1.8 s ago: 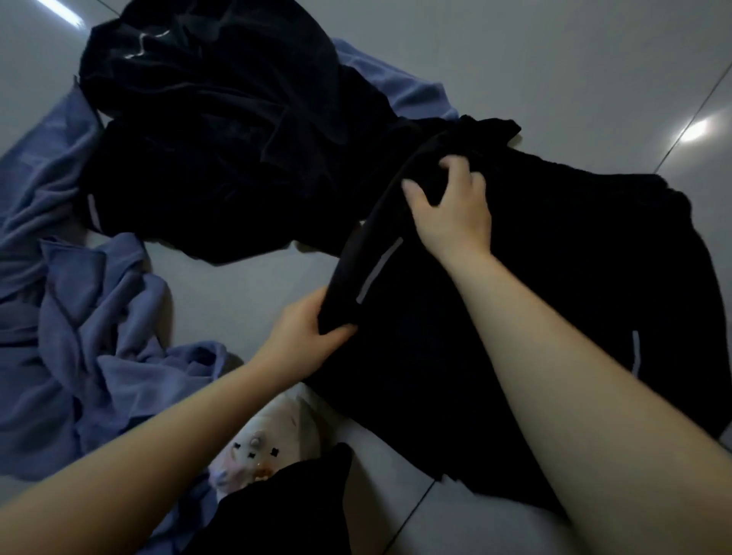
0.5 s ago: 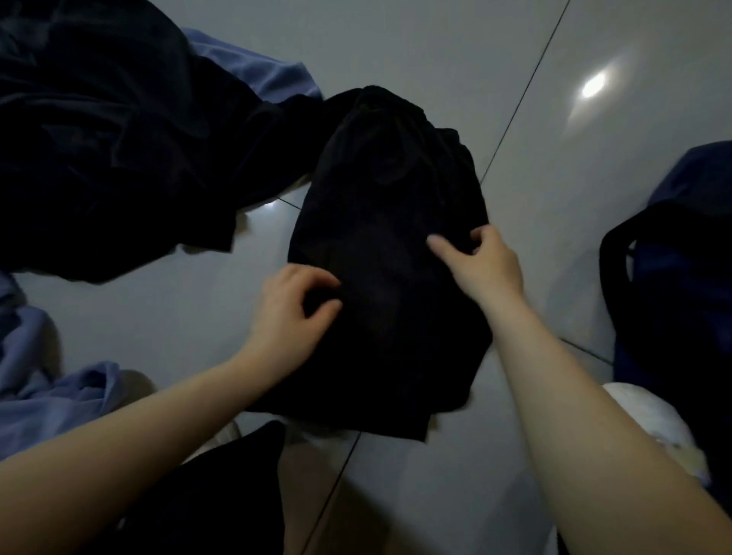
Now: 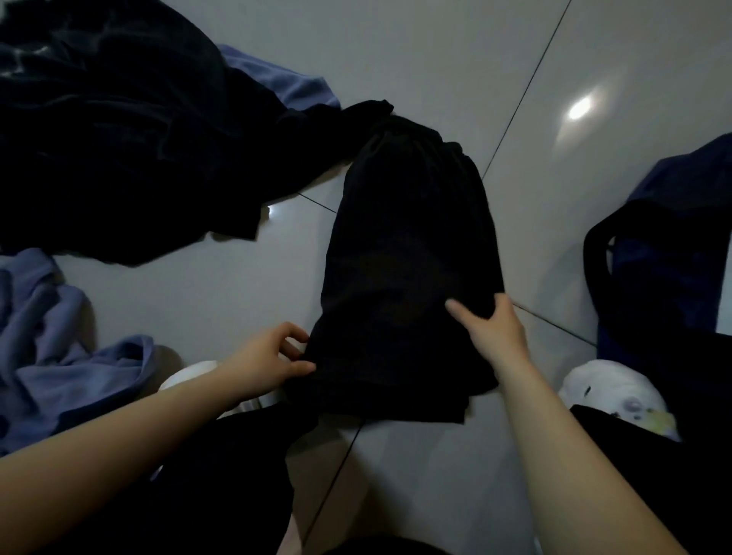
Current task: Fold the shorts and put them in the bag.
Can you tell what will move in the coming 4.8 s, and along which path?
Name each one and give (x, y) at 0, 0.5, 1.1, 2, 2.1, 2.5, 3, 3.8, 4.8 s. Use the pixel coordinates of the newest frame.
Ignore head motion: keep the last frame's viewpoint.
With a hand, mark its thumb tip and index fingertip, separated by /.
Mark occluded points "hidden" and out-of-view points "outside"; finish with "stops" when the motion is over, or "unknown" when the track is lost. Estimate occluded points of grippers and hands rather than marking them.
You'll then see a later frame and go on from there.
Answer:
black shorts: (406, 280) (414, 294) (400, 292) (402, 320) (403, 322) (408, 282) (432, 251) (391, 303) (402, 299)
left hand: (315, 367)/(311, 342) (303, 395)/(296, 397) (316, 376)/(308, 361) (404, 237)/(414, 183) (406, 259)/(415, 200) (394, 234)/(395, 180) (346, 327)/(338, 278) (275, 316)/(267, 279) (404, 243)/(451, 225)
right hand: (450, 299)/(479, 293) (495, 348)/(509, 312) (402, 309)/(425, 262) (482, 195)/(493, 190) (484, 204)/(504, 187) (417, 217)/(443, 182) (371, 321)/(388, 280) (412, 381)/(396, 382) (491, 259)/(501, 196)

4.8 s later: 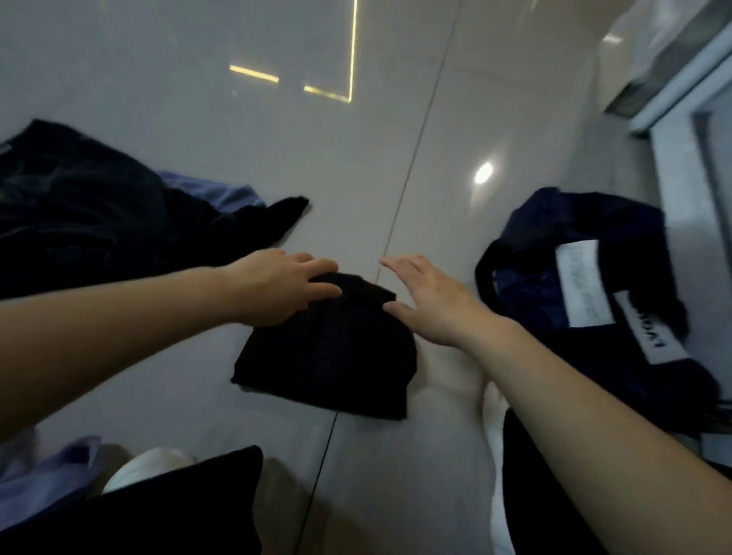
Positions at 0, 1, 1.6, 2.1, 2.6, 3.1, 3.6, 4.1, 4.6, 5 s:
black shorts: (332, 349) (328, 336) (328, 336) (328, 336) (328, 336) (328, 336) (328, 336) (328, 336) (327, 321) (326, 307)
navy duffel bag: (595, 303) (595, 303) (572, 311) (554, 326) (527, 343) (509, 338) (509, 310) (521, 290) stops
left hand: (316, 301)/(351, 282) outside (499, 310)/(513, 309) (523, 289)/(533, 278) (546, 284)/(531, 240) (460, 278)/(462, 223) (456, 246)/(466, 197) (383, 276)/(371, 260) (299, 335)/(261, 297) (319, 333)/(300, 265)
right hand: (384, 301)/(382, 255) outside (593, 294)/(600, 287) (550, 321)/(543, 296) (572, 266)/(596, 244) (549, 239)/(545, 225) (578, 203)/(578, 202) (431, 296)/(423, 263) (339, 370)/(324, 301) (336, 334)/(323, 297)

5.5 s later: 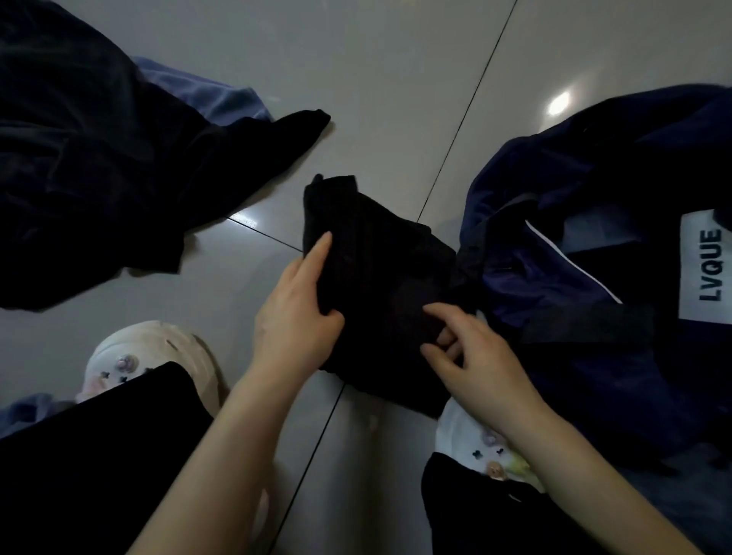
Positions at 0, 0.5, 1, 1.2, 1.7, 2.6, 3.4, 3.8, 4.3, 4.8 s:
black shorts: (377, 298) (324, 276) (348, 282) (354, 283) (365, 288) (512, 250) (718, 177) (578, 202) (528, 214) (533, 200)
navy duffel bag: (612, 269) (612, 269) (612, 269) (612, 269) (612, 269) (612, 269) (553, 301) (559, 290) (552, 275) (567, 268)
left hand: (329, 307)/(326, 225) (297, 300)/(305, 215) (365, 380)/(376, 325) (339, 327)/(334, 304) (351, 309)/(323, 252) (500, 323)/(512, 186) (604, 247)/(575, 215) (525, 234)/(528, 152) (469, 204)/(501, 145) (519, 185)/(519, 112)
right hand: (421, 344)/(422, 299) (344, 337)/(327, 288) (368, 299)/(351, 256) (359, 315)/(349, 265) (353, 323)/(373, 255) (511, 330)/(540, 169) (677, 241)/(676, 166) (604, 257)/(570, 197) (555, 247)/(541, 188) (546, 241)/(528, 203)

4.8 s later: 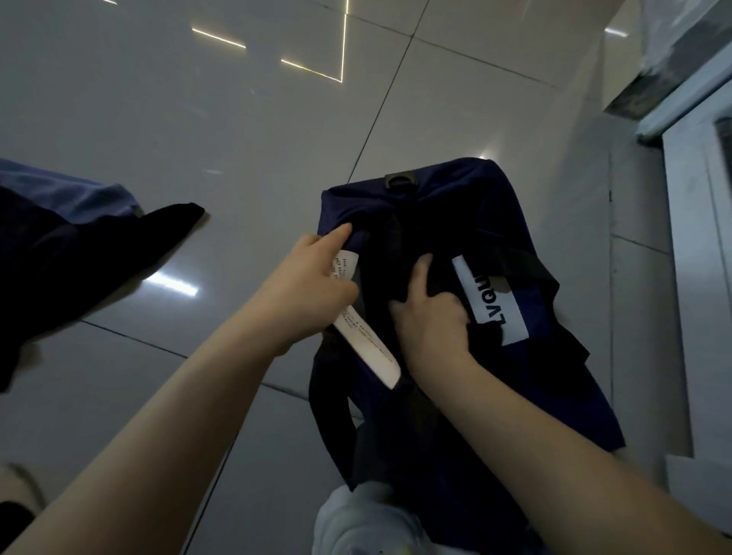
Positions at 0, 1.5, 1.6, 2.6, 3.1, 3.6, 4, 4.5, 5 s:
black shorts: (395, 280) (418, 284) (417, 288) (486, 326) (474, 303) (510, 302) (510, 302) (510, 302) (455, 327)
navy duffel bag: (446, 338) (437, 342) (438, 344) (461, 334) (479, 316) (481, 331) (479, 340) (467, 349) (467, 348)
left hand: (350, 280)/(348, 212) (389, 299)/(391, 287) (384, 303)/(386, 290) (493, 354)/(482, 298) (490, 338)/(484, 302) (415, 244)/(420, 187) (377, 341)/(366, 261) (403, 350)/(412, 334) (394, 371)/(392, 291)
right hand: (407, 321)/(390, 284) (489, 278)/(485, 249) (460, 303)/(482, 259) (565, 220)/(579, 227) (601, 182)/(606, 191) (549, 221)/(559, 201) (492, 198)/(493, 155) (428, 251)/(430, 200) (400, 353)/(401, 314)

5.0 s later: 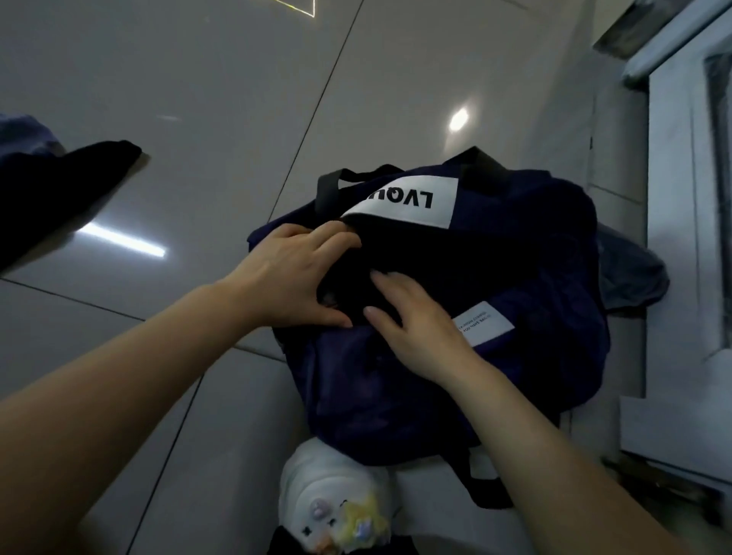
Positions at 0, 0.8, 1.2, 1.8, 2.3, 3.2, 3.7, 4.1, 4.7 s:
black shorts: (417, 275) (376, 296) (370, 304) (371, 311) (352, 332) (361, 340) (366, 337) (374, 335) (353, 314)
navy duffel bag: (440, 303) (424, 311) (420, 316) (421, 325) (402, 347) (403, 354) (396, 340) (404, 334) (383, 332)
left hand: (358, 326)/(357, 242) (256, 343)/(306, 339) (276, 340)/(307, 349) (301, 341)/(318, 349) (277, 351)/(307, 364) (286, 370)/(307, 380) (222, 380)/(278, 362) (241, 349)/(285, 350) (230, 348)/(262, 357)
right hand: (366, 308)/(368, 266) (363, 322)/(363, 298) (351, 361)/(326, 307) (344, 356)/(336, 337) (326, 371)/(309, 330) (323, 385)/(315, 329) (342, 408)/(315, 335) (366, 452)/(323, 357) (322, 409)/(298, 324)

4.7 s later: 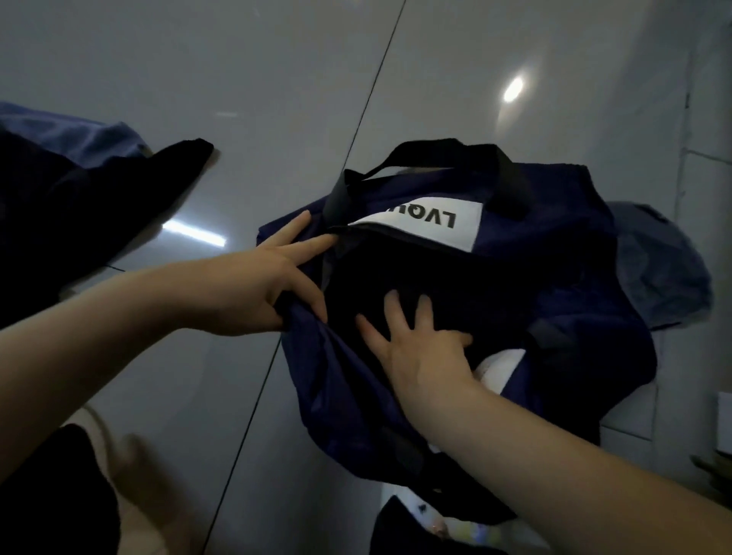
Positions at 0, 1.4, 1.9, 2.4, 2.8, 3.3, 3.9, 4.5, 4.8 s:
black shorts: (417, 298) (415, 352) (395, 357) (394, 325) (386, 332) (401, 294) (391, 263) stops
navy duffel bag: (452, 315) (448, 356) (428, 354) (427, 338) (403, 332) (422, 324) (407, 279) (390, 292) (413, 280)
left hand: (304, 329)/(337, 337) (240, 381)/(310, 377) (232, 366)/(291, 383) (260, 323)/(306, 312) (352, 239)/(362, 168) (333, 218)/(342, 179) (343, 124)/(351, 85) (446, 409)/(389, 294) (394, 348)/(398, 273)
right hand: (387, 389)/(361, 307) (387, 473)/(366, 432) (346, 490)/(324, 439) (370, 383)/(340, 314) (401, 263)/(372, 217) (352, 329)/(330, 283) (336, 314)/(315, 250) (458, 255)/(481, 189) (490, 261)/(510, 214)

